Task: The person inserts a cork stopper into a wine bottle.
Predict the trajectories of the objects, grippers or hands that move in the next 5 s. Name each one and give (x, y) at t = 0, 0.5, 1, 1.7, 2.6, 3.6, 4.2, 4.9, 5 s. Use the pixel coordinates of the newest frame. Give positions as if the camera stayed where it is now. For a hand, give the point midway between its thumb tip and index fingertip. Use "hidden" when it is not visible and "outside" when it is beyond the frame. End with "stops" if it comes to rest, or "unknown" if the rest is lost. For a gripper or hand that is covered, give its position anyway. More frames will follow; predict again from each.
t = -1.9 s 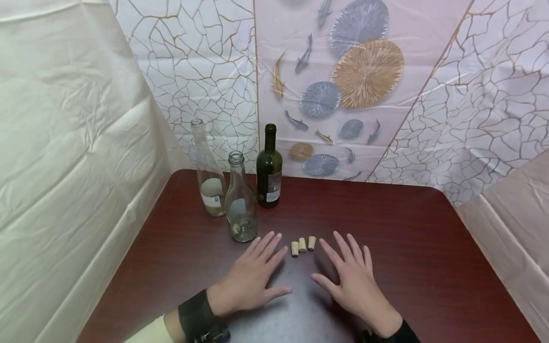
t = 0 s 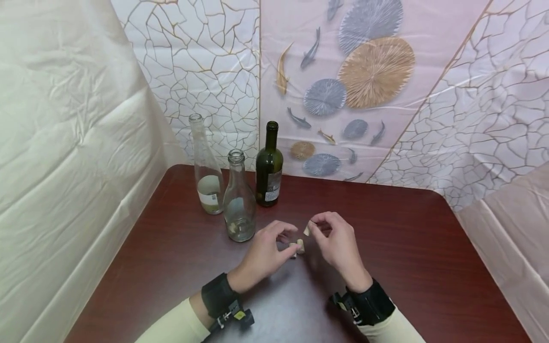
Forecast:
clear glass bottle: (238, 201) (238, 201) (238, 201) (238, 201) (238, 201) (238, 201) (238, 200) (258, 221) (260, 223)
beige cork stopper: (307, 231) (308, 226) (305, 227) (309, 237) (309, 244) (307, 247) (309, 248) (315, 248) (315, 248)
left hand: (304, 238) (311, 228) (308, 230) (306, 237) (306, 245) (239, 174) (244, 172) (268, 191) (270, 194)
right hand: (315, 223) (318, 223) (321, 221) (318, 231) (315, 240) (314, 244) (316, 245) (323, 245) (323, 245)

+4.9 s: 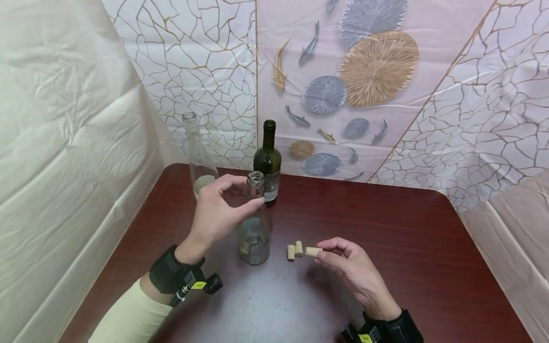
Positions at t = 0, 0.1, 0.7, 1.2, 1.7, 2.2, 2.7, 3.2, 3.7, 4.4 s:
beige cork stopper: (313, 252) (313, 252) (300, 238) (283, 216) (277, 198) (273, 188) (264, 176) (258, 181) stops
right hand: (322, 249) (321, 249) (309, 233) (289, 211) (281, 192) (274, 179) (266, 168) (259, 178) stops

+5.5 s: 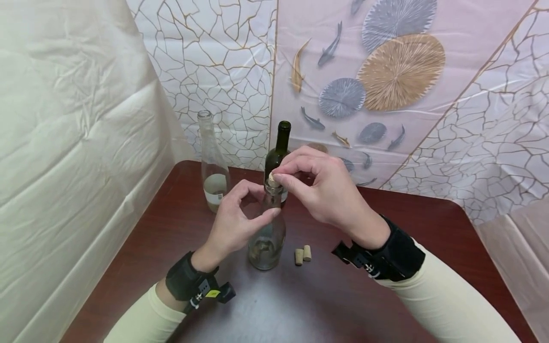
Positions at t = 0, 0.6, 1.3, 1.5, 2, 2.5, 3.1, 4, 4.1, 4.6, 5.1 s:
clear glass bottle: (268, 229) (268, 228) (288, 212) (289, 210) (291, 207) stops
beige cork stopper: (274, 180) (276, 178) (299, 162) (301, 161) (303, 158) stops
left hand: (278, 204) (280, 208) (300, 191) (301, 190) (301, 189) (272, 222) (272, 230) (275, 237) (276, 238) (301, 249) (314, 254)
right hand: (282, 179) (335, 220) (332, 239) (332, 240) (333, 240) (330, 245) (326, 250) (309, 251) (310, 250) (316, 241) (319, 248)

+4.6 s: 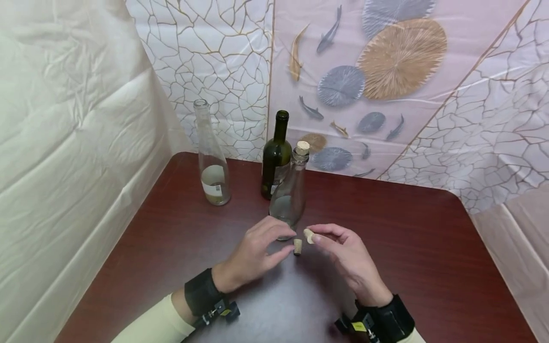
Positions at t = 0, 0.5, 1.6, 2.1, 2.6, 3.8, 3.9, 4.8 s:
dark green wine bottle: (276, 160) (276, 160) (276, 160) (276, 160) (276, 160) (278, 161) (278, 162) (253, 187)
beige cork stopper: (309, 235) (312, 245) (302, 249) (304, 249) (308, 252) (311, 254) stops
left hand: (300, 240) (313, 245) (306, 250) (303, 247) (272, 183) (287, 131) (287, 132) (260, 155)
right hand: (315, 232) (317, 239) (311, 248) (312, 249) (317, 252) (320, 255) stops

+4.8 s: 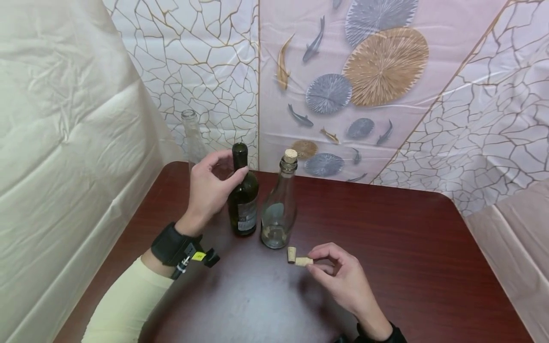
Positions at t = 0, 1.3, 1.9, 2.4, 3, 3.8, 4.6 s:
dark green wine bottle: (243, 195) (271, 262) (270, 262) (267, 263) stops
beige cork stopper: (304, 261) (305, 261) (301, 259) (295, 240) (289, 223) (271, 219) (270, 220)
left hand: (249, 163) (282, 235) (281, 239) stops
right hand: (314, 262) (315, 261) (308, 255) (302, 236) (294, 218) (276, 216) (271, 219)

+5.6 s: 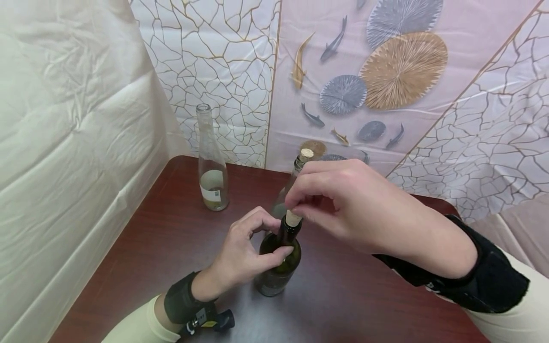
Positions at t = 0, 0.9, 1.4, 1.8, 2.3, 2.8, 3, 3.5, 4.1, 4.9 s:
dark green wine bottle: (280, 262) (279, 259) (278, 260) (273, 253) (247, 209) (255, 191) stops
beige cork stopper: (293, 218) hidden hidden (280, 205) (252, 154) (254, 140) stops
left hand: (291, 239) (291, 238) (291, 237) (284, 228) (257, 180) (261, 162) (262, 163) (251, 185) (256, 243) (266, 259)

